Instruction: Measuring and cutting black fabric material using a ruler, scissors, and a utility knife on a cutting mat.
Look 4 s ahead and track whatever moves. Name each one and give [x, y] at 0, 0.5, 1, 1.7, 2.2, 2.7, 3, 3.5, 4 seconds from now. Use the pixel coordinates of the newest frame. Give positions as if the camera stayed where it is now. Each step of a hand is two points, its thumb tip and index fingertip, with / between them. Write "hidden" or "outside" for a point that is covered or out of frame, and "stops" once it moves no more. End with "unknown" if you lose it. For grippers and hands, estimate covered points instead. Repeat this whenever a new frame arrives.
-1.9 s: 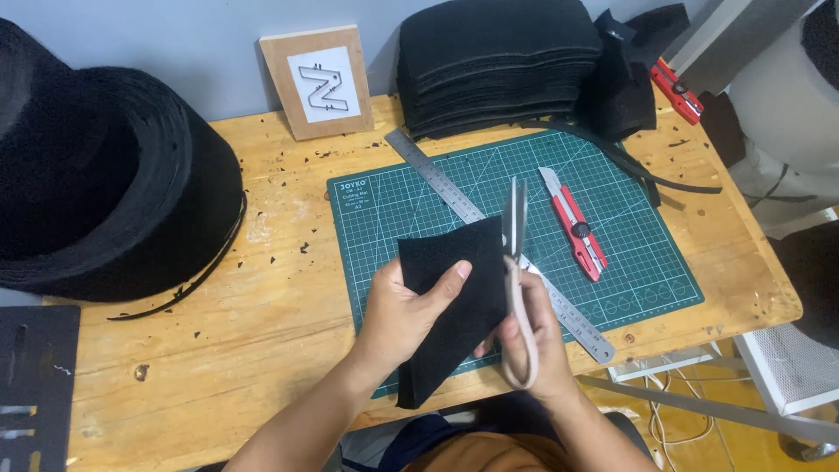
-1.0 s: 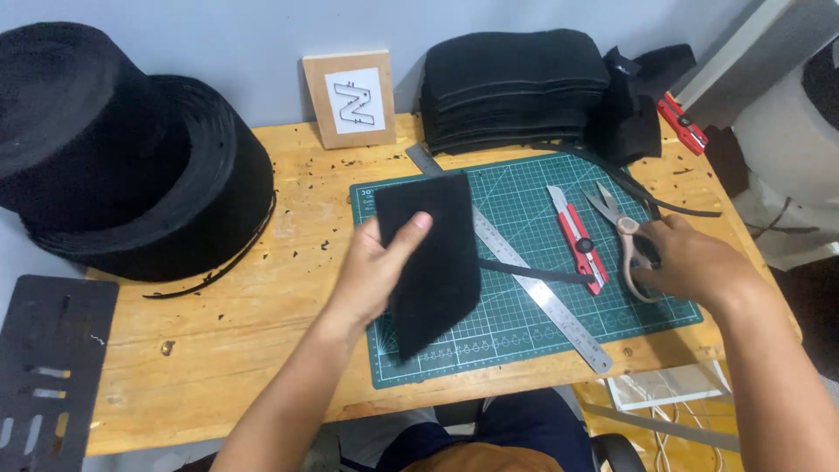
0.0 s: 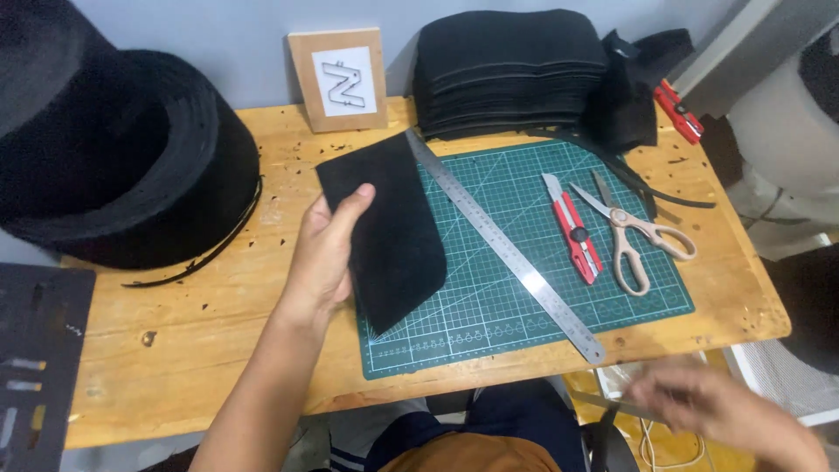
black rectangular fabric piece: [388, 233] [436, 248] [413, 252] [403, 242] [407, 248] [405, 245] [400, 244] [406, 253] [408, 263]
left hand: [371, 191]/[369, 171] [417, 210]/[428, 198] [392, 185]/[388, 194] [422, 246]/[405, 194] [408, 206]/[387, 169] [394, 188]/[365, 146] [389, 174]/[377, 166] [392, 190]/[402, 164] [397, 179]/[398, 170]
right hand: [640, 406]/[635, 409] [558, 380]/[574, 322] [445, 317]/[459, 265] [431, 330]/[410, 292] [419, 367]/[410, 326] [417, 356]/[411, 327] [420, 355]/[412, 327] [577, 263]/[589, 233] [629, 255]/[644, 221]

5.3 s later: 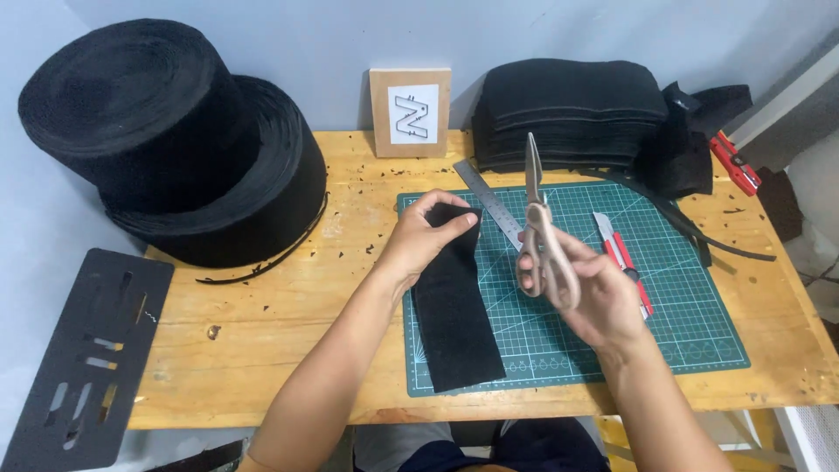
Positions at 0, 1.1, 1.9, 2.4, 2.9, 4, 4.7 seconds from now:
black rectangular fabric piece: [455, 299] [465, 297] [468, 302] [467, 306] [468, 311] [466, 313] [475, 302]
beige-handled scissors: [540, 226] [511, 264] [510, 261] [512, 262] [514, 266] [547, 240] [588, 236]
left hand: [473, 219]/[464, 202] [489, 233]/[481, 214] [488, 240]/[478, 223] [487, 241]/[478, 225] [491, 247]/[481, 232] [500, 241]/[497, 224] [495, 238]/[492, 229]
right hand: [567, 271]/[531, 220] [496, 291]/[512, 244] [496, 287]/[514, 245] [496, 289]/[513, 245] [496, 294]/[511, 248] [520, 270]/[531, 243] [548, 255]/[565, 238]

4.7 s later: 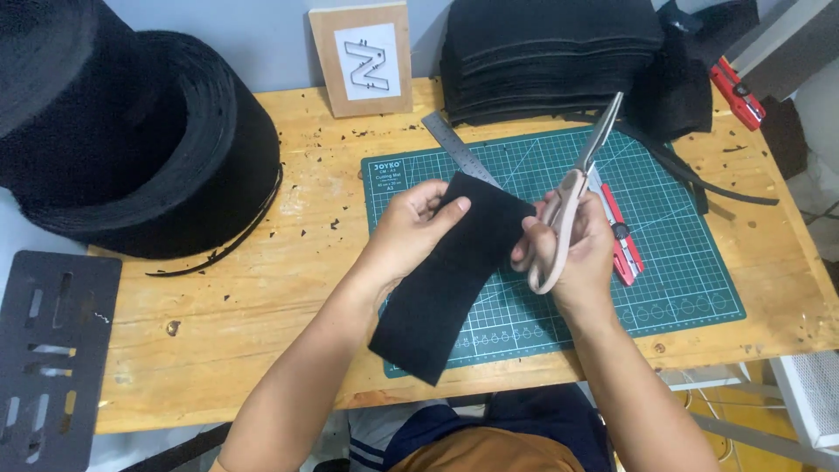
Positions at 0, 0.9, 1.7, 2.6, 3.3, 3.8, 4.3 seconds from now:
black rectangular fabric piece: [450, 275] [374, 241] [423, 273] stops
beige-handled scissors: [572, 193] [515, 216] [512, 223] [503, 237] stops
left hand: [467, 202]/[465, 192] [465, 204]/[472, 198] [470, 209]/[475, 197] [462, 216]/[471, 195] [469, 217]/[474, 200] [472, 215]/[476, 202] [475, 218]/[479, 204]
right hand: [527, 218]/[546, 197] [485, 253]/[497, 222] [484, 260]/[498, 216] [493, 264]/[500, 212] [486, 265]/[494, 217] [484, 268]/[491, 220] [486, 279]/[492, 224]

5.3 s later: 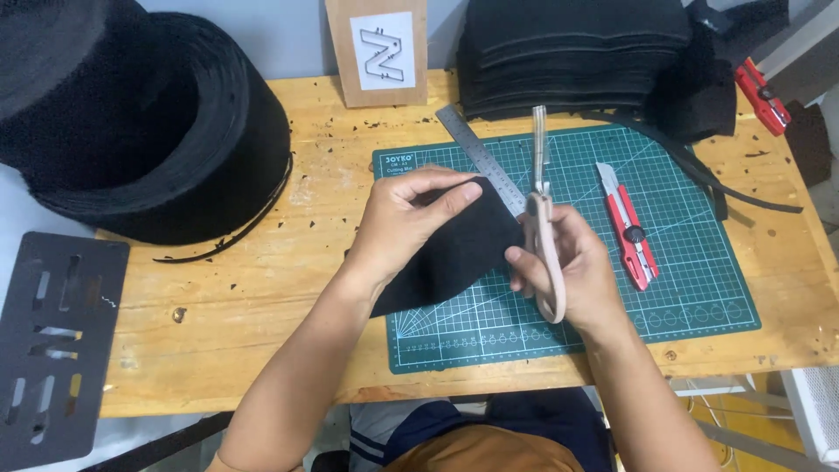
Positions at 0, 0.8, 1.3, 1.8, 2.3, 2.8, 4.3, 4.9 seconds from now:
black rectangular fabric piece: [439, 262] [464, 262] [457, 225] [447, 203] [447, 263] [443, 262] [436, 259] [442, 264]
beige-handled scissors: [541, 215] [574, 203] [538, 215] [544, 211] [534, 220] [543, 214] [524, 240] [512, 245]
left hand: [479, 191]/[476, 174] [460, 179]/[456, 164] [420, 154]/[414, 141] [368, 142]/[350, 131] [493, 250]/[487, 239] [495, 251]/[495, 245] [474, 217]/[479, 204] [472, 226]/[482, 207]
right hand: [512, 256]/[525, 223] [530, 233]/[545, 204] [498, 248]/[522, 210] [512, 251]/[533, 217] [503, 266]/[518, 224] [508, 253]/[527, 217] [502, 274]/[517, 222] [499, 270]/[511, 225]

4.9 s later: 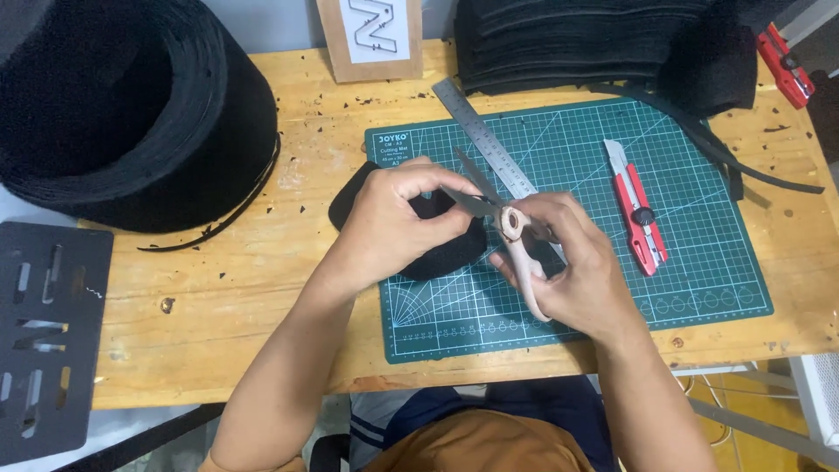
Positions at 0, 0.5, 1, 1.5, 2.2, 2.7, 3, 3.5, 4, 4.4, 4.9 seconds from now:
black rectangular fabric piece: [437, 252] [436, 251] [435, 252] [435, 253] [435, 256] [433, 255] [432, 241] [450, 257] [438, 280] [450, 264] [456, 230]
beige-handled scissors: [513, 229] [510, 229] [508, 229] [508, 231] [509, 237] [526, 226] [547, 202] [588, 186] [574, 194] [574, 193] [571, 182]
left hand: [469, 210]/[480, 189] [472, 206]/[481, 188] [474, 208]/[480, 190] [475, 207]/[481, 192] [479, 211]/[481, 204] [474, 208]/[481, 196] [466, 182]/[472, 166] [468, 226]/[481, 174] [500, 231]/[500, 205] [508, 220]/[513, 201] [489, 197]/[494, 178]
right hand: [498, 256]/[511, 208] [495, 255]/[509, 212] [492, 256]/[506, 212] [489, 258]/[502, 213] [489, 270]/[501, 221] [503, 257]/[518, 213] [514, 247]/[524, 208] [536, 221]/[557, 187] [524, 229]/[550, 195] [523, 223]/[555, 191] [523, 219]/[554, 177]

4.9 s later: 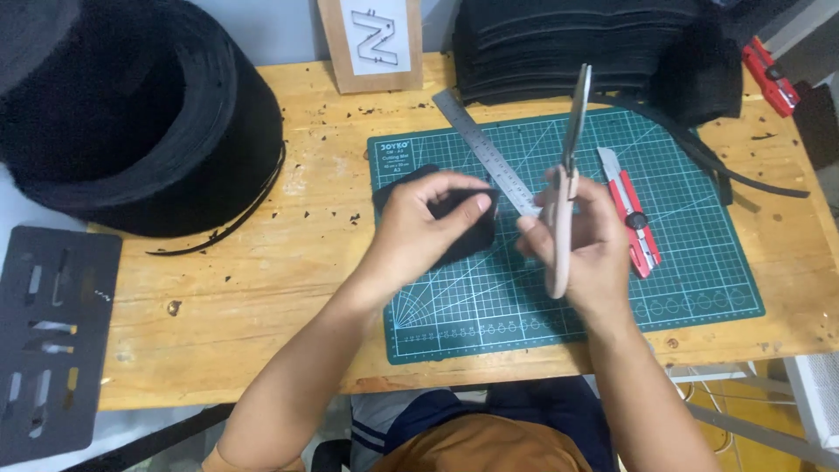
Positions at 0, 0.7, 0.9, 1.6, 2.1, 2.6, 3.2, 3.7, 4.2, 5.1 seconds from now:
black rectangular fabric piece: [456, 233] [442, 224] [446, 224] [452, 231] [453, 232] [453, 233] [454, 235] [451, 235] [453, 235] [445, 225]
beige-handled scissors: [565, 187] [530, 215] [518, 218] [512, 220] [510, 219] [507, 218] [508, 218] [508, 218] [507, 218] [552, 193]
left hand: [487, 201]/[492, 183] [464, 179]/[468, 162] [466, 187]/[472, 168] [472, 197]/[481, 178] [474, 196]/[481, 179] [477, 194]/[483, 179] [479, 192]/[485, 179] [481, 189]/[485, 179] [485, 190]/[487, 186] [459, 172]/[464, 154]
right hand: [520, 223]/[549, 183] [510, 251]/[528, 187] [507, 254]/[522, 189] [506, 252]/[519, 196] [502, 251]/[514, 200] [496, 254]/[509, 199] [494, 257]/[507, 199] [493, 255]/[506, 201] [490, 257]/[506, 202] [515, 232]/[531, 187]

